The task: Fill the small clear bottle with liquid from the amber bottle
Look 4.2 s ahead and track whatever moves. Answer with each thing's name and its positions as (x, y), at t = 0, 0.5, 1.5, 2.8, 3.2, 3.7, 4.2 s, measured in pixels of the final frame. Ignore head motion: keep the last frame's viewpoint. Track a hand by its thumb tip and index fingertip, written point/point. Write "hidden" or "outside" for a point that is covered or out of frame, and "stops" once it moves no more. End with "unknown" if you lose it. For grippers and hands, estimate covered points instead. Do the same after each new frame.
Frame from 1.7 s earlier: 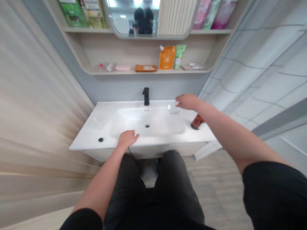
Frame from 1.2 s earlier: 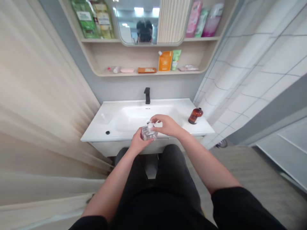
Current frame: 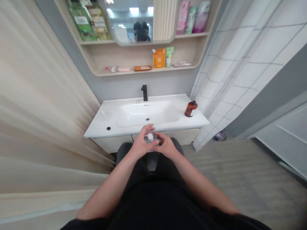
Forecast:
small clear square bottle: (152, 141) (151, 143) (151, 142) (150, 143) (153, 138) (155, 131) (147, 131)
white pump top with tube: (150, 137) (149, 135) (148, 134) (137, 133) (96, 128) (96, 126) (103, 125)
left hand: (156, 141)/(151, 126) (153, 141)/(150, 124) (149, 137)/(149, 130) (138, 135)/(135, 130) (99, 127)/(98, 128) (98, 125)/(96, 125) (148, 139)/(143, 126)
right hand: (149, 150)/(151, 135) (149, 150)/(150, 135) (149, 150)/(150, 135) (148, 150)/(150, 136) (151, 144)/(153, 132) (153, 135)/(156, 126) (146, 135)/(148, 125)

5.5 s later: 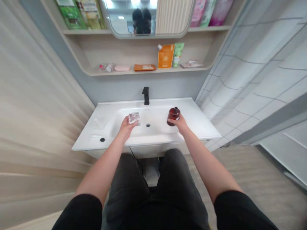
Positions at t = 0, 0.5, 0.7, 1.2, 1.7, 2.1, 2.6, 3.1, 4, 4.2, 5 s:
amber bottle: (174, 116) (151, 120) (149, 122) (148, 124) stops
right hand: (168, 119)/(172, 113) (146, 125)/(149, 119) (146, 127)/(149, 120) (146, 130)/(148, 122) stops

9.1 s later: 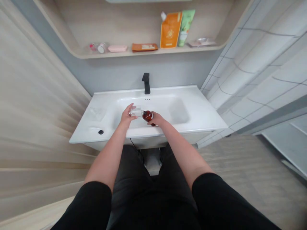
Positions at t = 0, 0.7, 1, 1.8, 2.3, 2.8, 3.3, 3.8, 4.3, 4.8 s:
small clear square bottle: (136, 112) (136, 112) (136, 112) (136, 113) (136, 112) (137, 111) (137, 108) (137, 106) (139, 103) (139, 103)
left hand: (138, 117)/(134, 104) (138, 117)/(134, 104) (138, 117)/(133, 104) (138, 117)/(134, 103) (138, 117)/(134, 103) (138, 115)/(135, 102) (139, 113)/(136, 98) (139, 112)/(139, 96) (141, 109)/(140, 94) (141, 109)/(141, 93)

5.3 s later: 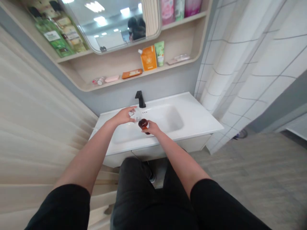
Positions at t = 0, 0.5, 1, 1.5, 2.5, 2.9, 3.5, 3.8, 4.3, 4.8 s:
small clear square bottle: (135, 115) (138, 112) (140, 112) (141, 112) (142, 111) (142, 111) (132, 118) (130, 128) stops
amber bottle: (144, 125) (144, 124) (144, 124) (145, 124) (144, 123) (144, 123) (145, 123) (146, 124) (158, 119) (193, 113)
left hand: (136, 121)/(137, 107) (137, 119)/(141, 106) (138, 119)/(143, 105) (139, 118)/(145, 105) (140, 117)/(146, 105) (140, 118)/(146, 106) (135, 123)/(130, 114) (135, 132)/(128, 125) (136, 130)/(130, 127) (136, 133)/(129, 128)
right hand: (141, 131)/(145, 125) (142, 130)/(145, 123) (141, 130)/(145, 122) (141, 130)/(145, 123) (141, 130)/(145, 123) (141, 130)/(145, 123) (142, 129)/(145, 123) (142, 129)/(146, 122) (154, 123)/(159, 116) (186, 115)/(193, 110)

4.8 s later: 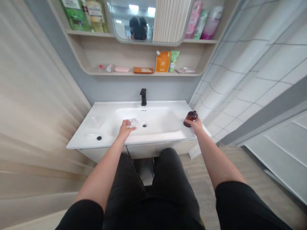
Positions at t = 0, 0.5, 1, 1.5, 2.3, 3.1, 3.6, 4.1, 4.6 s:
small clear square bottle: (132, 123) (132, 122) (141, 127) (143, 127) stops
white pump top with tube: (90, 135) (90, 135) (90, 135) (85, 132) (130, 120) (141, 123) stops
left hand: (136, 128)/(129, 122) (136, 127)/(131, 120) (143, 133)/(140, 123) (89, 133)/(89, 128) (134, 122)/(135, 119) (143, 124)/(140, 124) (140, 128)/(146, 125) (142, 125)/(143, 125) (140, 127)/(142, 119)
right hand: (185, 119)/(190, 117) (193, 126)/(196, 123) (141, 132)/(143, 123) (143, 131)/(144, 124) (143, 133)/(143, 125) stops

